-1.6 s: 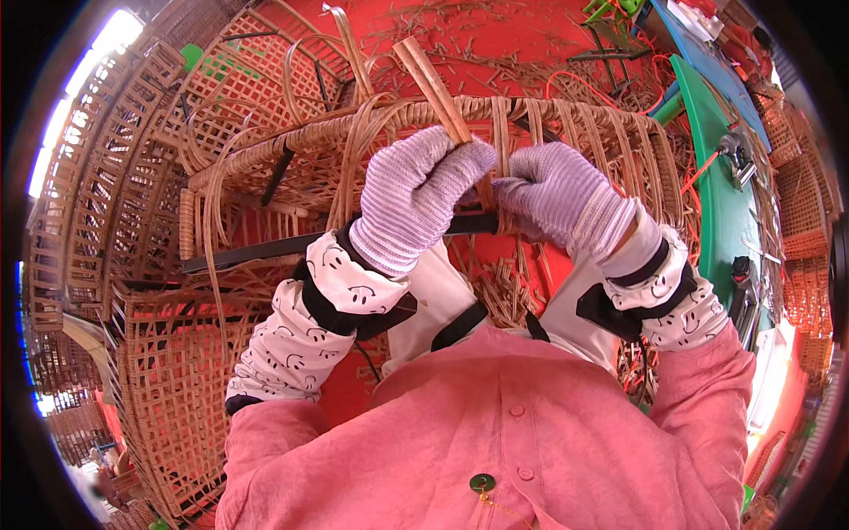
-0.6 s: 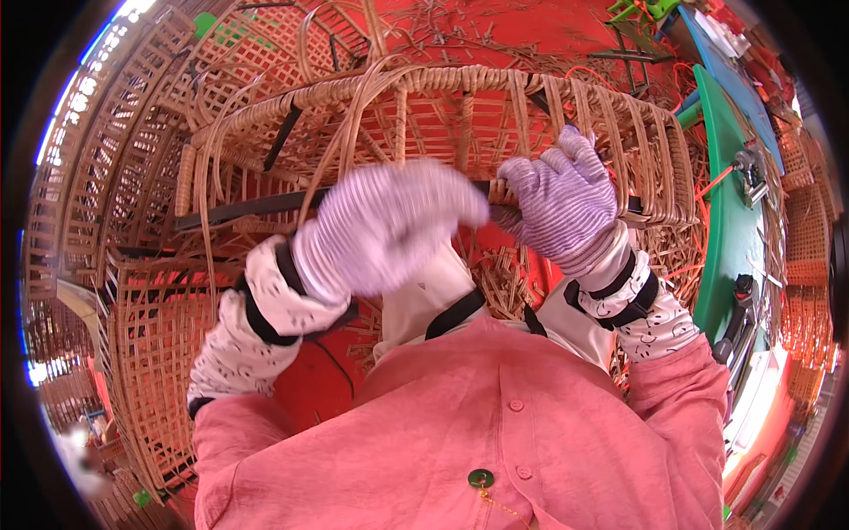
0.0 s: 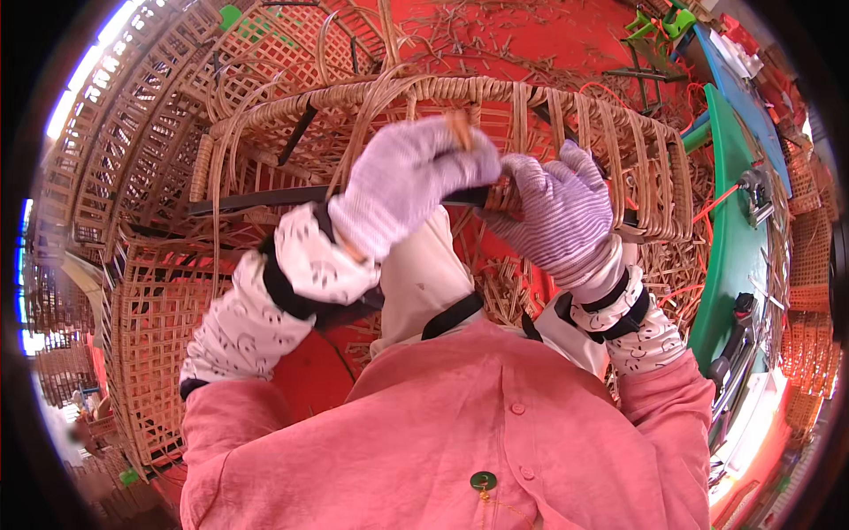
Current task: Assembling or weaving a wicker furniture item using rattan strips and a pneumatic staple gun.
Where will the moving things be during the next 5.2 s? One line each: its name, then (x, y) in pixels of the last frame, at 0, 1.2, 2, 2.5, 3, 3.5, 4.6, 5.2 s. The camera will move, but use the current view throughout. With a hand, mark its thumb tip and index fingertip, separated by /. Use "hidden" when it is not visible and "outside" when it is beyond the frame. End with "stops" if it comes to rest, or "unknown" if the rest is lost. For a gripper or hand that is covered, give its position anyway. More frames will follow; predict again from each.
woven wicker furniture frame: (438, 148) (418, 156) (434, 159) (440, 140) (543, 132) (625, 214) (553, 171) (553, 171)
grey pneumatic staple gun with red cap: (736, 334) (736, 334) (736, 334) (736, 334) (739, 333) (740, 333) (775, 309) (746, 296)
pair of rattan strips: (464, 139) (475, 196) (478, 209) (473, 188) (613, 193) (617, 261) hidden hidden
left hand: (487, 175)/(485, 167) (469, 162)/(463, 148) (460, 235)/(459, 208) (456, 206)/(449, 168) (603, 207)/(593, 176) (601, 273)/(608, 237) (623, 256)/(619, 226) (627, 263)/(627, 238)
right hand: (491, 210)/(503, 169) (483, 213)/(509, 197) (497, 208)/(507, 196) (606, 222)/(621, 186) (684, 232)/(700, 205) (728, 325)/(751, 329) (757, 380)/(763, 340) (743, 361)/(739, 323)

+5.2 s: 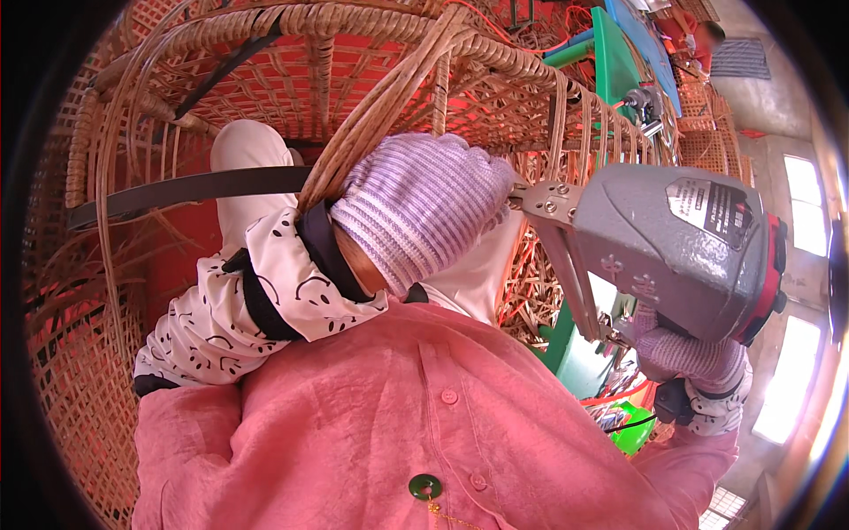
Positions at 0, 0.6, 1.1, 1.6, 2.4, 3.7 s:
woven wicker furniture frame: (391, 106) (386, 104) (541, 129) (530, 122) (512, 112) hidden
grey pneumatic staple gun with red cap: (663, 258) (650, 234) (632, 363) (598, 375) (621, 350) (621, 350)
pink-handled cutters: hidden hidden (632, 331) (632, 331) (632, 331) (574, 235)
left hand: (498, 211)/(496, 180) (487, 222)/(484, 190) (474, 108)/(454, 69) unknown
right hand: (657, 320)/(648, 274) (644, 332)/(638, 262) (589, 371)/(610, 363) (561, 376)/(579, 378) (618, 376)/(615, 376) (556, 257)/(561, 266)

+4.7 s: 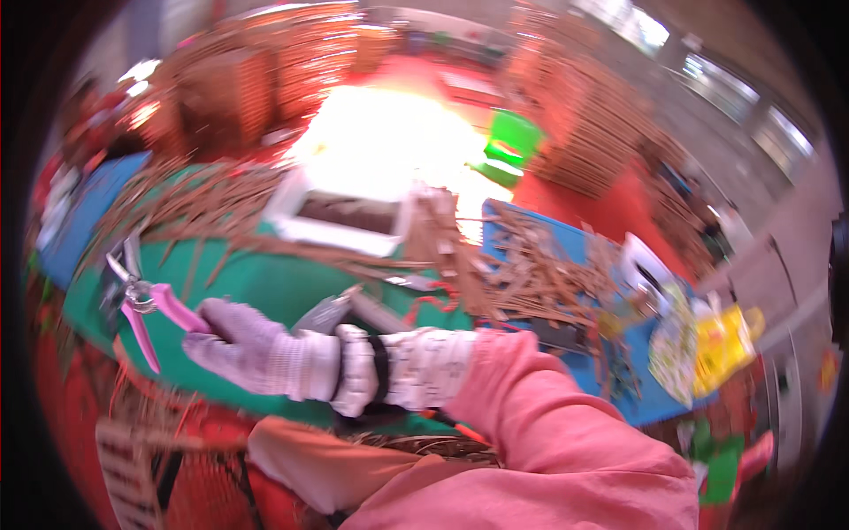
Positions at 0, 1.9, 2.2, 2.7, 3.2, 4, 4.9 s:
woven wicker furniture frame: (166, 484) outside hidden hidden outside outside outside
pink-handled cutters: (149, 307) outside outside outside outside (218, 329) hidden
right hand: (190, 342)/(210, 346) outside (229, 529)/(173, 524) outside outside (239, 344)/(206, 311) outside/(190, 528)

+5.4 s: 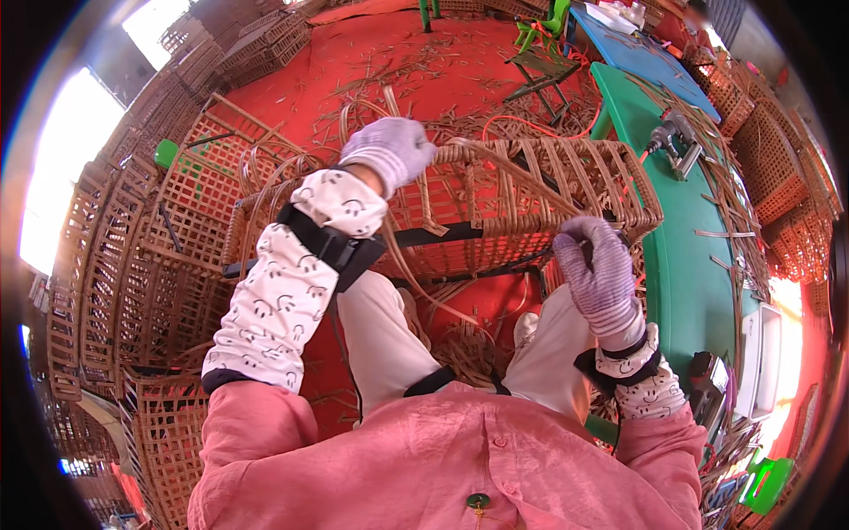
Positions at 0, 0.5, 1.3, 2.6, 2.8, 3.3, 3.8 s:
woven wicker furniture frame: (448, 205) (436, 210) (440, 210) (440, 210) (440, 210) (441, 222) (443, 224)
pair of long rattan strips: (524, 179) (405, 210) (473, 254) (484, 260) (485, 261) (489, 273) (482, 261)
left hand: (431, 146)/(415, 151) (366, 150)/(365, 145) (489, 166)/(490, 172) (466, 151)/(463, 131) (461, 193)/(453, 182) (469, 223)/(443, 219) (468, 237)/(444, 234)
right hand: (560, 239)/(564, 228) (493, 229)/(503, 215) (484, 210)/(482, 231) (483, 291)/(480, 301) (483, 298)/(479, 299) (473, 320)/(471, 313) (470, 298)/(471, 293)

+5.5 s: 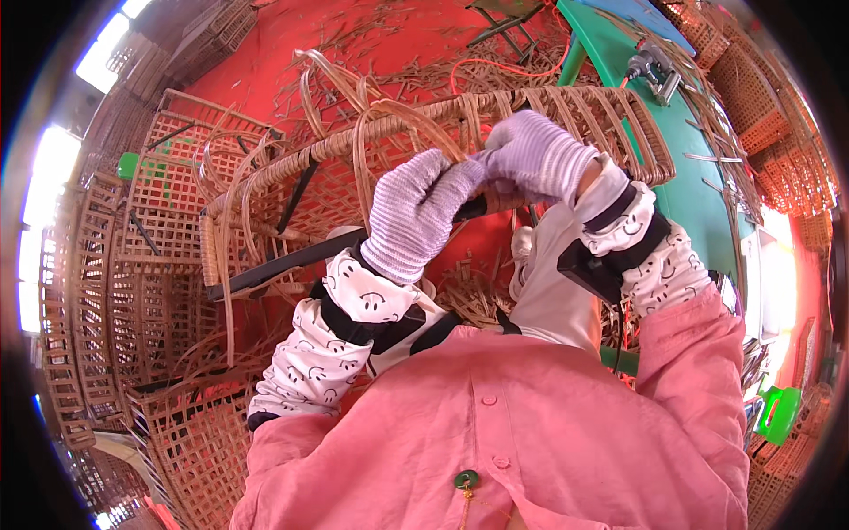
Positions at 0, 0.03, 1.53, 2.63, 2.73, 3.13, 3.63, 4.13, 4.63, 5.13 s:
woven wicker furniture frame: (431, 166) (431, 166) (428, 168) (424, 170) (423, 170) (423, 171) (438, 171) (427, 168) (421, 174) (485, 173)
grey pneumatic staple gun with red cap: (723, 291) (723, 291) (723, 291) (723, 291) (723, 291) (723, 291) (723, 291) (723, 291) (712, 309) (704, 321)
pair of long rattan strips: (438, 135) (437, 133) (470, 172) (466, 205) (464, 208) (459, 194) (463, 197) (467, 200) (473, 206) (457, 204)
left hand: (472, 169)/(471, 174) (470, 167)/(470, 172) (443, 188)/(442, 173) (443, 254)/(436, 246) (442, 246)/(436, 240) (442, 163)/(452, 152) (455, 193)/(444, 183) (449, 231)/(454, 213) (453, 241)/(465, 227) (446, 222)/(448, 217)
right hand: (473, 163)/(491, 172) (473, 163)/(492, 176) (472, 200)/(486, 191) (469, 227)/(475, 189) (468, 224)/(483, 191) (468, 213)/(484, 185) (458, 221)/(485, 190) (465, 216)/(472, 181) (621, 184)/(630, 149) (701, 314)/(726, 304)

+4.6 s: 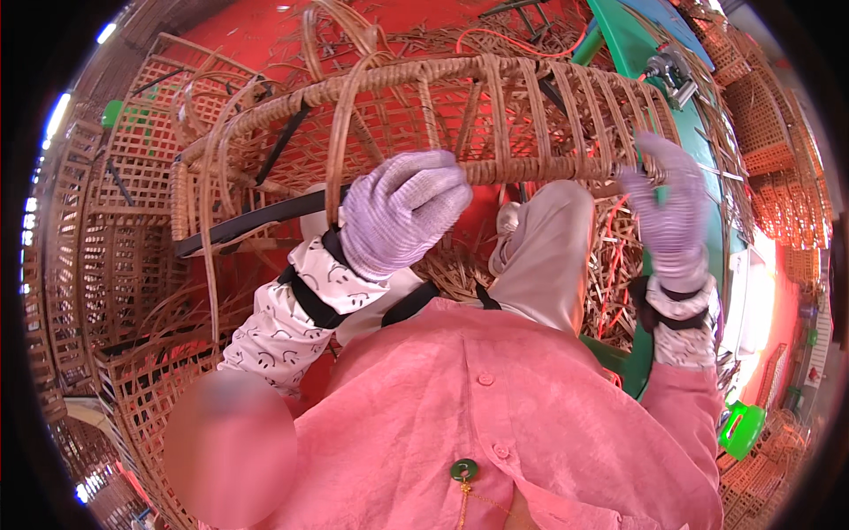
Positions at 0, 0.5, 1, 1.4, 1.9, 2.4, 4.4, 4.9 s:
woven wicker furniture frame: (424, 130) (499, 140) (400, 135) (387, 139) (386, 144) (384, 142) (479, 113) (402, 111)
grey pneumatic staple gun with red cap: (696, 321) (689, 324) (721, 317) (720, 193) (636, 182) (642, 178) (702, 273) hidden
pair of long rattan strips: (478, 172) (460, 167) (468, 177) (482, 182) (473, 185) (474, 183) hidden hidden
left hand: (449, 207)/(466, 194) (444, 186)/(449, 180) (455, 201)/(462, 199) (461, 222)/(469, 206) (468, 223)/(472, 221) (463, 222)/(473, 215) (456, 130)/(446, 140) (468, 113)/(460, 123)
right hand: (635, 177)/(650, 145) (683, 321)/(709, 316) (720, 328)/(724, 312) (710, 281)/(709, 248) (631, 285)/(631, 230) (634, 262)/(623, 205) (710, 334)/(712, 332) (605, 183)/(608, 133)

